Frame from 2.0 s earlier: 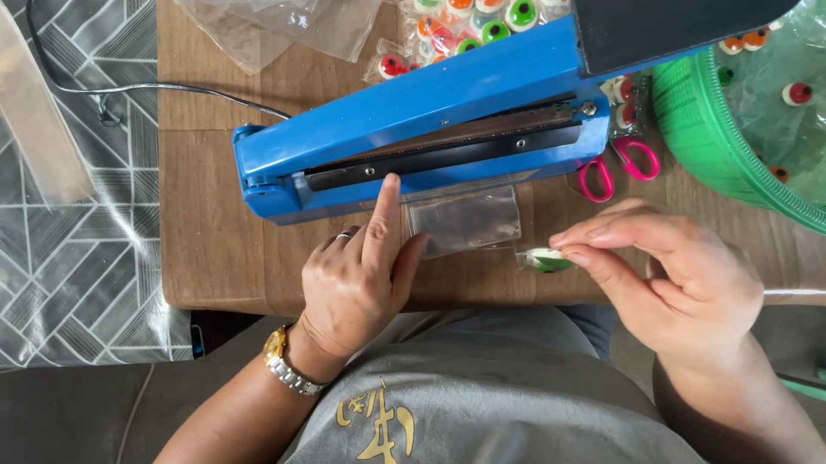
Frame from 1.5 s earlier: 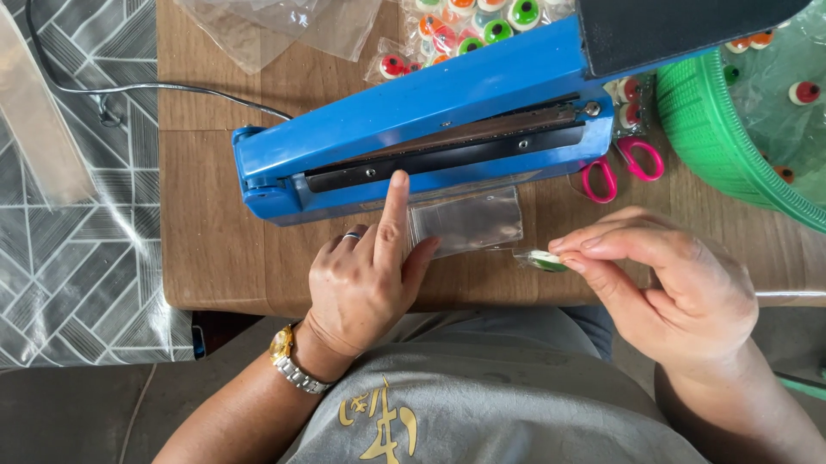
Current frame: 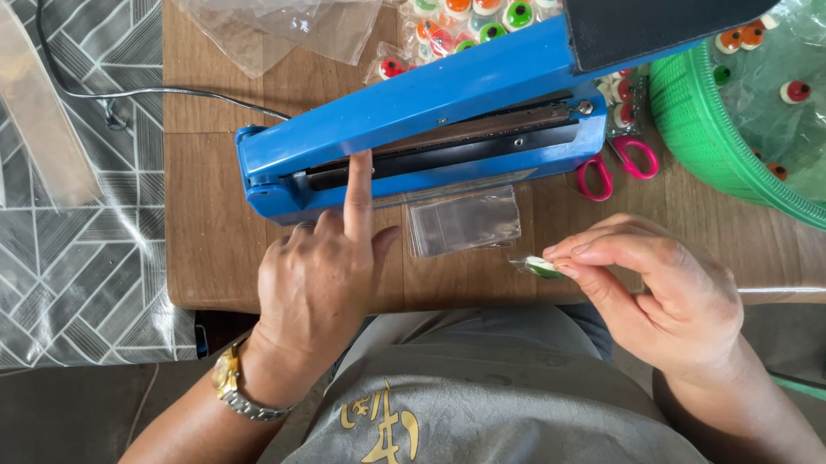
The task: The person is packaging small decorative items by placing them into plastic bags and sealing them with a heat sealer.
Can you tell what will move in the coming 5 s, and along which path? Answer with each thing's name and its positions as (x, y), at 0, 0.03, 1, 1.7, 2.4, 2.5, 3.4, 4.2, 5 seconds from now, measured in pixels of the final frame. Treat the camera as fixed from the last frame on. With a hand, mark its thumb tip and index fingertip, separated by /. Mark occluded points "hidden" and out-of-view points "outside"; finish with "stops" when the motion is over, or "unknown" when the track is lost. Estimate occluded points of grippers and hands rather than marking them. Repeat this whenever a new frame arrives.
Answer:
small bag of green eyeball candies: (539, 267) (539, 267) (534, 265) (484, 288) (511, 248) (519, 247) (520, 254) outside hidden
left hand: (402, 229)/(361, 154) (397, 229)/(357, 156) (365, 245)/(337, 260) (463, 296)/(459, 293) (505, 284)/(493, 282) (507, 287)/(473, 292) (505, 296)/(499, 260) (474, 287)/(478, 285) (457, 245)/(459, 243)
right hand: (565, 266)/(588, 256) (564, 266)/(587, 256) (560, 265)/(578, 255) (513, 289)/(525, 272) (510, 257)/(515, 240) (522, 257)/(535, 243) (518, 269)/(524, 242) outside (533, 230)/(531, 232)

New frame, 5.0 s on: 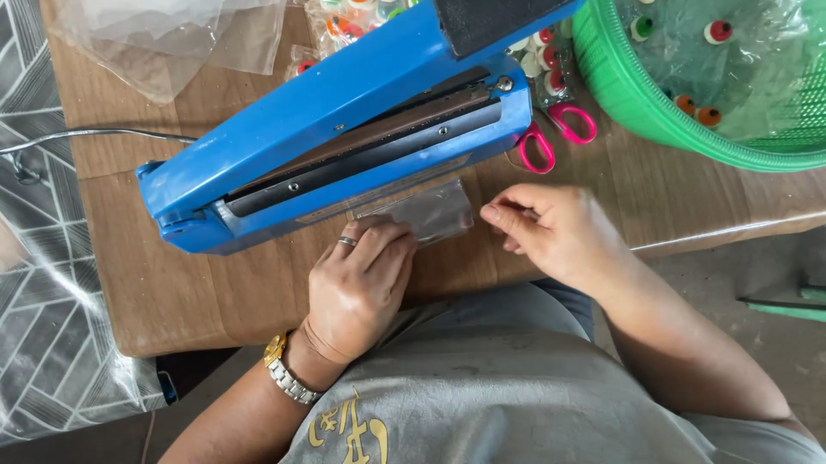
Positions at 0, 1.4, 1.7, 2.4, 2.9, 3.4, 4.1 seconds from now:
blue heat sealer: (348, 129) (348, 129) (348, 129) (346, 134) (354, 145) stops
small clear plastic bag: (421, 217) (470, 185) (469, 201) (386, 209) (399, 207) stops
left hand: (410, 243)/(413, 239) (411, 232)/(395, 205) (391, 225)/(369, 209) (397, 194)/(440, 208) (407, 174)/(447, 197) (406, 180)/(448, 198) (421, 220)/(438, 208)
right hand: (487, 213)/(486, 215) (547, 161)/(552, 156) (544, 180)/(547, 172) (503, 48)/(516, 29) unknown

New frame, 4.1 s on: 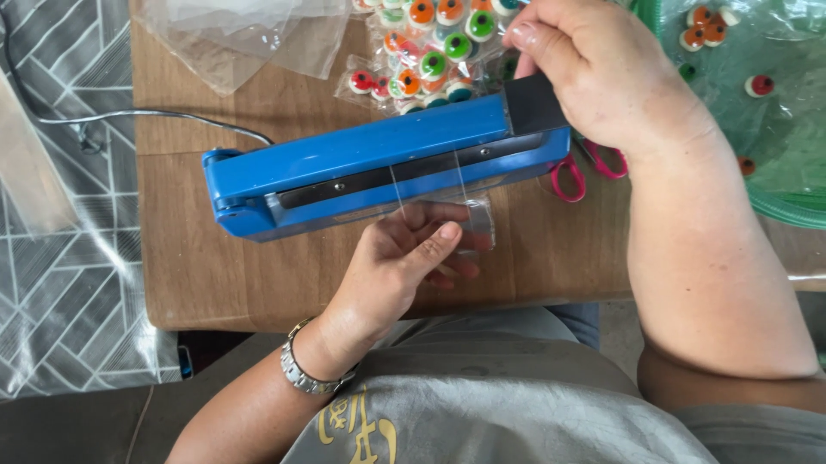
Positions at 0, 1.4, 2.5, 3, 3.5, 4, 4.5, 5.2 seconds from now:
blue heat sealer: (392, 157) hidden (395, 141) stops
small clear plastic bag: (432, 213) (433, 208) (416, 212) (435, 202) (453, 190) (504, 225) (587, 260) (572, 243)
orange eyeball candy: (746, 166) (746, 166) (746, 166) (746, 166) (746, 166) (746, 166) (746, 166) (760, 130)
left hand: (453, 229)/(468, 220) (450, 218)/(469, 216) (434, 228)/(449, 241) (440, 212)/(464, 199) (464, 217)/(471, 158) (493, 245)/(496, 214) (576, 246)/(583, 253) (577, 218)/(584, 212)

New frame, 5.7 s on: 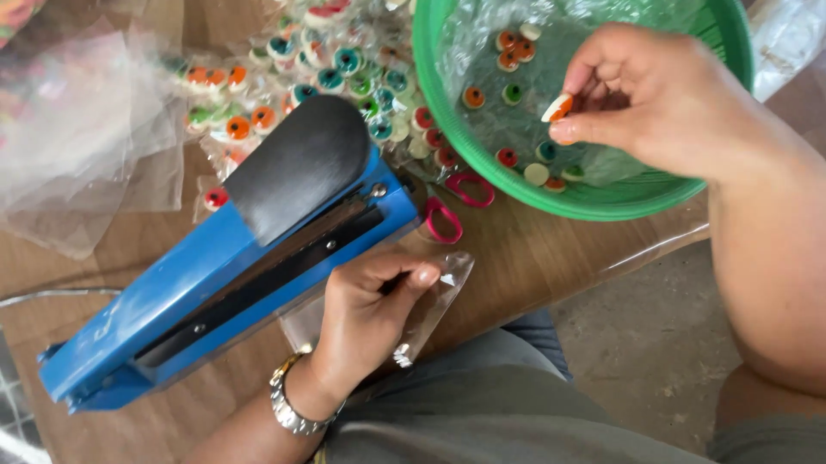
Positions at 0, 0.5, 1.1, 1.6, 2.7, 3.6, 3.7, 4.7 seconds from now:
small clear plastic bag: (429, 307) (415, 318) (415, 317) (420, 310) (420, 313) (413, 313) (408, 317) (419, 307)
orange eyeball candy: (560, 119) (421, 250) (417, 261) (427, 255) (416, 249) (410, 268) (406, 266) (418, 271)
orange eyeball candy: (558, 107) (423, 236) (419, 244) (433, 233) (426, 231) (419, 238) (427, 235) (533, 109)
left hand: (434, 270)/(438, 279) (419, 276)/(434, 256) (416, 273)/(423, 281) (422, 285)/(422, 246) (417, 281)/(417, 248) (423, 284)/(409, 252) (418, 281)/(412, 244) (426, 285)/(416, 261)
right hand: (554, 139)/(563, 109) (418, 256)/(423, 232) (413, 265)/(423, 238) (429, 262)/(441, 231) (420, 251)/(437, 227) (419, 263)/(429, 226) (425, 262)/(433, 227) (531, 130)/(522, 103)

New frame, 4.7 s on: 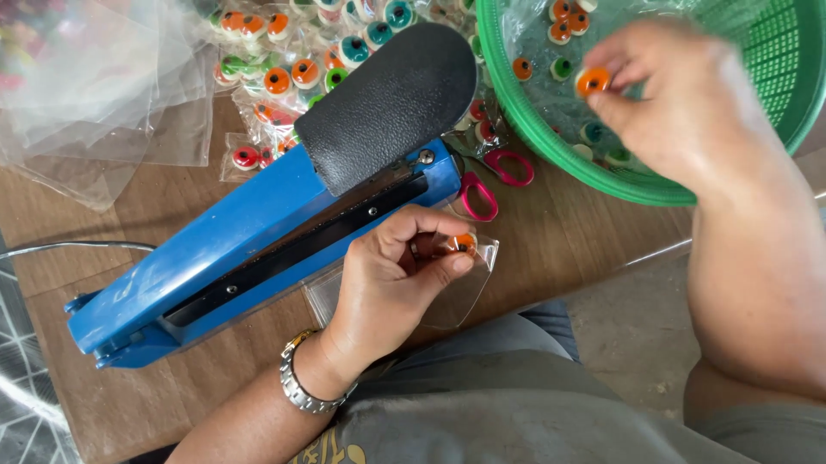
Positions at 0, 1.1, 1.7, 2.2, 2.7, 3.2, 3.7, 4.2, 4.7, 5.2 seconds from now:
small clear plastic bag: (462, 281) (478, 282) (463, 272) (476, 270) (488, 268) (462, 256) (471, 289) (465, 287) (444, 251) (458, 243)
orange eyeball candy: (463, 244) hidden hidden hidden (487, 266) hidden hidden hidden (452, 253) (463, 258)
orange eyeball candy: (592, 82) (574, 137) stops
red eyeball candy: (631, 59) (631, 59) (631, 59) (631, 59) (631, 59) (631, 59) (631, 59) (628, 61) (698, 420) hidden
left hand: (470, 259)/(462, 233) (490, 285)/(485, 297) (473, 282)/(474, 261) (482, 271)/(482, 261) (460, 281)/(455, 239) (483, 274)/(470, 282) (480, 287)/(487, 258) (475, 281)/(470, 261) (452, 251)/(462, 211) (459, 272)/(449, 231)
right hand: (589, 105)/(583, 74) (472, 285)/(487, 275) (487, 288)/(482, 258) (502, 254)/(498, 252) (513, 246)/(525, 229) (482, 256)/(492, 257) (480, 250)/(503, 243) (634, 78)/(633, 72) (711, 390)/(673, 363) outside

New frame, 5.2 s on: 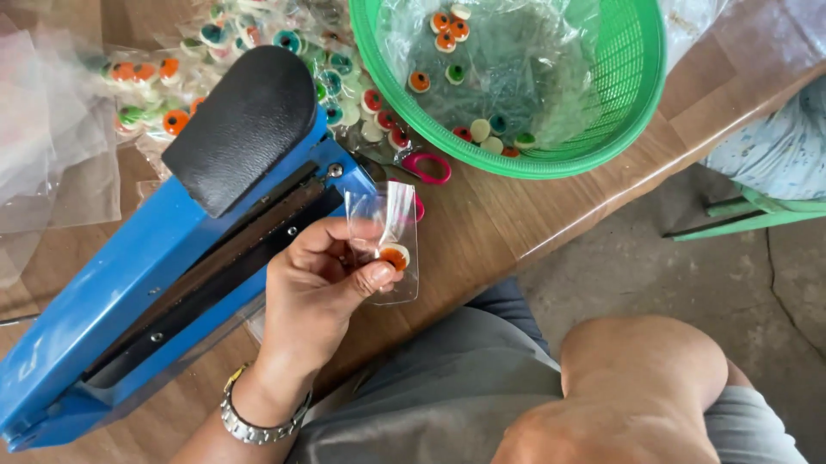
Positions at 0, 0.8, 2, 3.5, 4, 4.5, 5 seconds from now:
small clear plastic bag: (385, 245) (384, 251) (401, 294) (396, 249) (377, 251) (371, 264) (383, 259)
left hand: (390, 272)/(375, 235) (403, 264)/(358, 202) (420, 295)/(428, 286) (413, 281)/(409, 271) (398, 267)/(405, 255) (401, 269)/(406, 272) (396, 267)/(402, 261)
right hand: outside (404, 259)/(396, 241) (404, 290)/(410, 292) (387, 258)/(405, 237) (361, 257)/(382, 250) (352, 261)/(388, 258) (364, 256)/(400, 252)

